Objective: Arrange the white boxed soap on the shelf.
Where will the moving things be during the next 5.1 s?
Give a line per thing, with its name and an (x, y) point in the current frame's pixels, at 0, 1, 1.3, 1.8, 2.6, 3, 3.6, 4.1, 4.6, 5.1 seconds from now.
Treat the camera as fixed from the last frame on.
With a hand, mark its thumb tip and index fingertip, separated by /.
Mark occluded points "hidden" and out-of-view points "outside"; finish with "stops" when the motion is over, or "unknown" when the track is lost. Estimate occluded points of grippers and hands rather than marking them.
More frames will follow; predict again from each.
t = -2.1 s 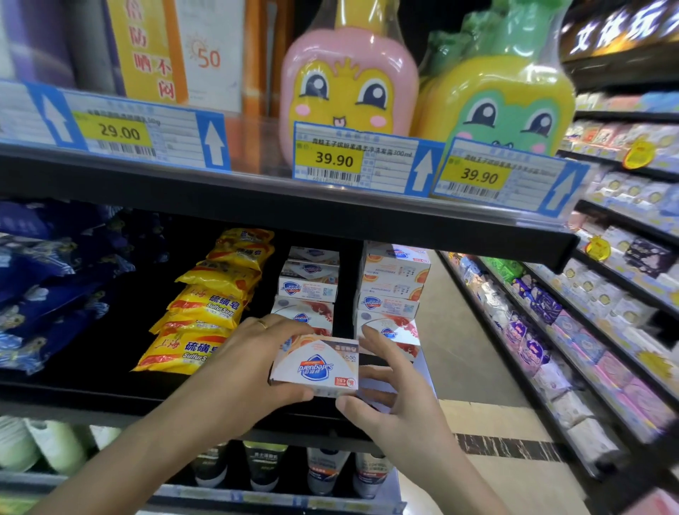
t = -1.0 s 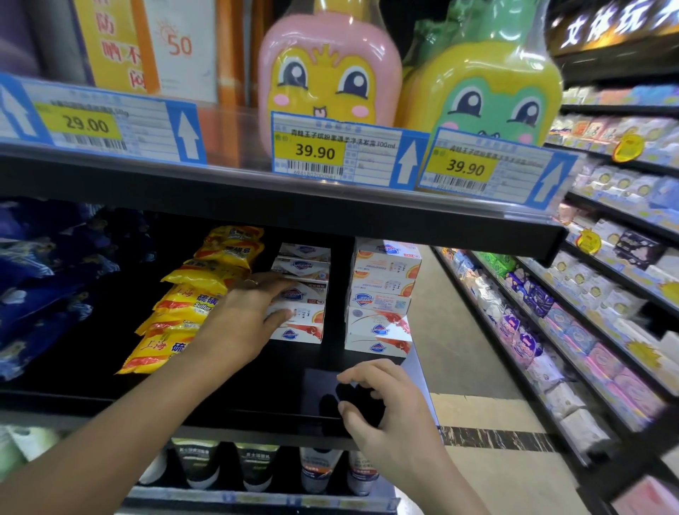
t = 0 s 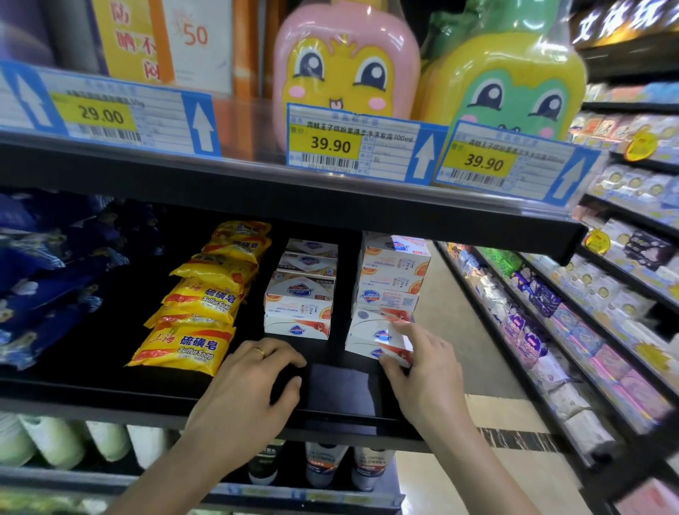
white soap box with red pomegranate print: (379, 338) (328, 355) (325, 344) (335, 361) (323, 377) (320, 376) (320, 372) (325, 376) (316, 375) (299, 352)
left hand: (297, 379)/(305, 364) (306, 361)/(309, 341) (303, 357)/(303, 334) (310, 383)/(312, 334) (309, 370)/(315, 373) (314, 372)/(315, 361) (300, 395)/(304, 353) (281, 356)/(292, 339) (309, 410)/(302, 338) (295, 372)/(271, 309)
right hand: (386, 355)/(393, 324) (338, 391)/(367, 324) (362, 370)/(373, 325) (353, 367)/(344, 354) (347, 417)/(350, 352) (332, 409)/(361, 324) (348, 352)/(328, 369) (352, 386)/(349, 349) (348, 413)/(344, 350) (348, 393)/(358, 355)

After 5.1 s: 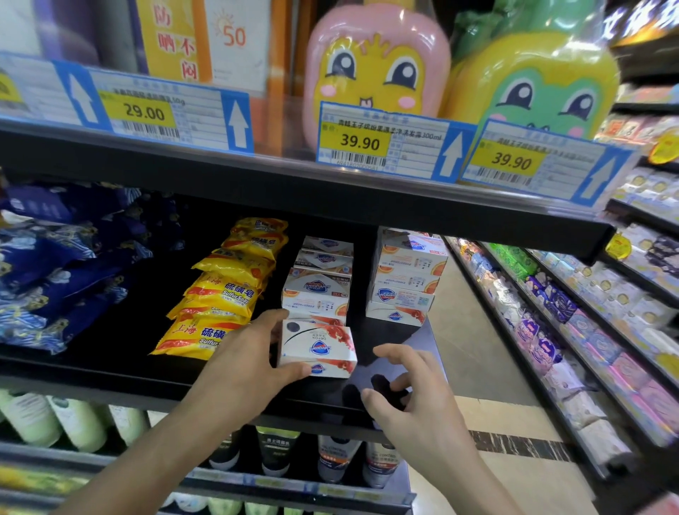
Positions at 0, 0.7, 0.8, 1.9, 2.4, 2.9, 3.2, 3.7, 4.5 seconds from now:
white soap box with red pomegranate print: (317, 346) (318, 339) (311, 331) stops
white soap box with orange grapefruit print: (412, 250) (412, 250) (412, 250) (348, 337) (333, 357) (339, 374) (341, 372) (337, 377) (346, 371)
left hand: (312, 366)/(289, 304) (298, 361)/(303, 327) (300, 367)/(305, 344) (311, 324)/(316, 342) (316, 360)/(312, 345) (312, 404)/(319, 358) (270, 372)/(295, 335) (325, 374)/(330, 360) (322, 403)/(332, 358)
right hand: (364, 389)/(374, 351) (397, 335)/(404, 313) (407, 305)/(422, 282) (351, 368)/(351, 323) (368, 389)/(386, 323) (364, 376)/(348, 366) (369, 388)/(370, 345) (366, 419)/(368, 355) (370, 358)/(343, 368)

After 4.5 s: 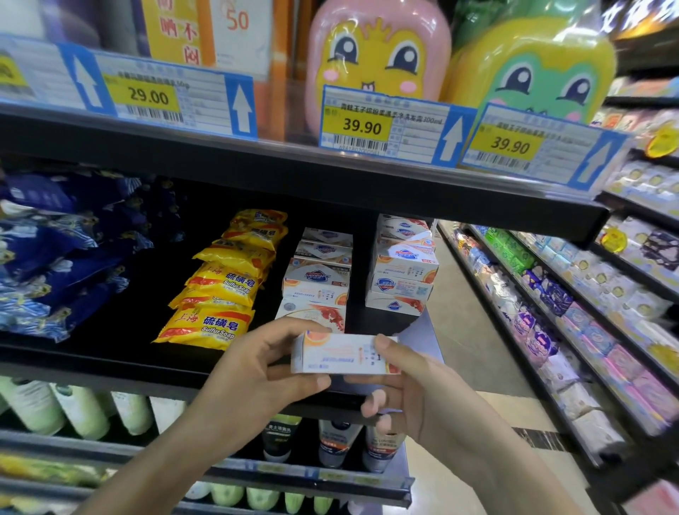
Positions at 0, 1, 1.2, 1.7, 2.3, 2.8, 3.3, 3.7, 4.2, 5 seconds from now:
white soap box with orange grapefruit print: (347, 355) (330, 346) (327, 334) (311, 312) (312, 308) stops
white soap box with orange grapefruit print: (406, 260) (406, 260) (406, 260) (406, 260) (402, 259) (378, 332) (373, 353) (373, 373) (366, 372) (355, 368)
left hand: (323, 387)/(333, 343) (325, 380)/(306, 300) (318, 366)/(310, 292) (303, 322)/(298, 278) (295, 328)/(297, 288) (334, 330)/(340, 332) (332, 364)/(331, 345) (332, 390)/(332, 352) (327, 340)/(341, 371) (337, 389)/(338, 351)
right hand: (370, 342)/(343, 353) (352, 389)/(358, 323) (349, 372)/(357, 310) (389, 323)/(399, 294) (406, 281)/(404, 250) (377, 371)/(379, 318) (394, 394)/(399, 323) (383, 392)/(381, 360) (380, 399)/(382, 361) (405, 401)/(397, 345)

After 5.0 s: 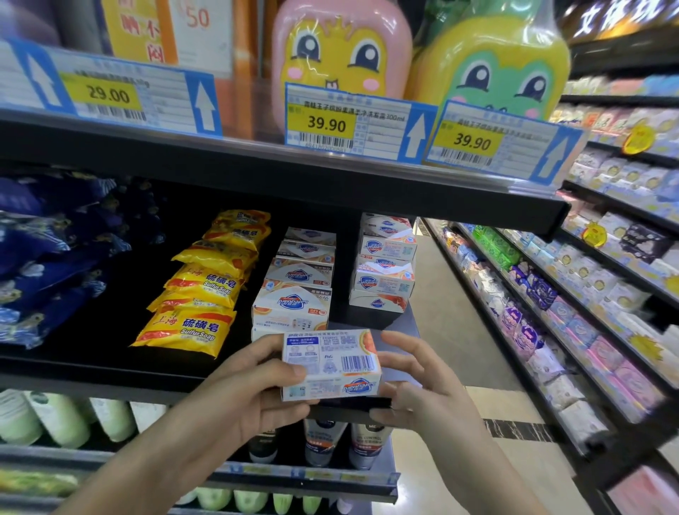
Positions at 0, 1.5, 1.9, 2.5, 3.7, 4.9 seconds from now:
white soap box with orange grapefruit print: (330, 364) (320, 380) (316, 378) (323, 316) (311, 228) (311, 228)
white soap box with orange grapefruit print: (383, 276) (383, 276) (383, 276) (383, 276) (364, 275) (362, 357)
left hand: (313, 387)/(317, 349) (299, 368)/(315, 371) (300, 394)/(310, 354) (262, 329)/(268, 312) (277, 387)/(286, 374) (327, 353)/(336, 359)
right hand: (385, 396)/(376, 341) (350, 403)/(348, 368) (339, 410)/(344, 356) (333, 350)/(324, 302) (376, 258)/(374, 236) (368, 395)/(369, 349)

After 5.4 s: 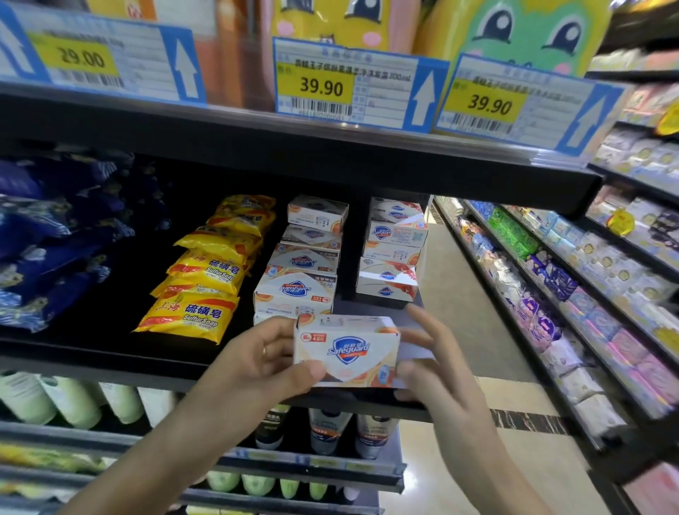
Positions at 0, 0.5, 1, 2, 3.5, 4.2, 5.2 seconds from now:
white soap box with orange grapefruit print: (346, 351) (338, 349) (327, 345) (321, 344) (323, 246) (303, 225) (307, 227)
white soap box with orange grapefruit print: (397, 224) (397, 224) (397, 224) (397, 224) (397, 224) (397, 224) (381, 242)
left hand: (322, 371)/(322, 338) (309, 383)/(315, 335) (294, 329)/(303, 334) (300, 381)/(306, 331) (270, 358)/(284, 338) (288, 368)/(299, 349) (287, 364)/(295, 353)
right hand: (399, 365)/(397, 313) (361, 349)/(347, 334) (351, 395)/(351, 325) (352, 322)/(320, 348) (342, 273)/(348, 225) (327, 235)/(331, 216) (392, 264)/(389, 230)

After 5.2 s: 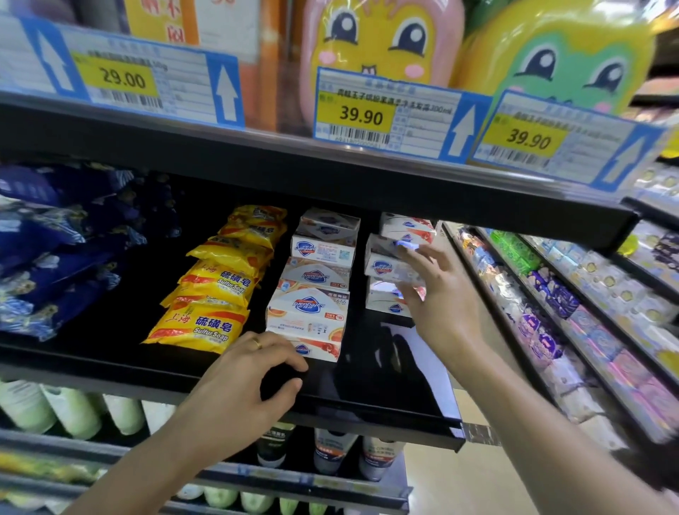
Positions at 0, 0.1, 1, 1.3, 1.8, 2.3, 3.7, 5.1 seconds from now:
white soap box with orange grapefruit print: (395, 260) (392, 280) (338, 384) (330, 396) (324, 383) (310, 398) (318, 382) (315, 264)
left hand: (298, 382)/(306, 371) (301, 370)/(308, 367) (318, 403)/(323, 356) (307, 424)/(315, 375) (263, 375)/(282, 361) (301, 384)/(307, 366) (287, 363)/(292, 358) (297, 388)/(305, 371)
right hand: (405, 282)/(402, 247) (402, 307)/(401, 266) (397, 386)/(378, 354) (368, 390)/(354, 369) (352, 422)/(367, 347) (338, 444)/(348, 362) (342, 424)/(350, 354) (354, 249)/(363, 242)

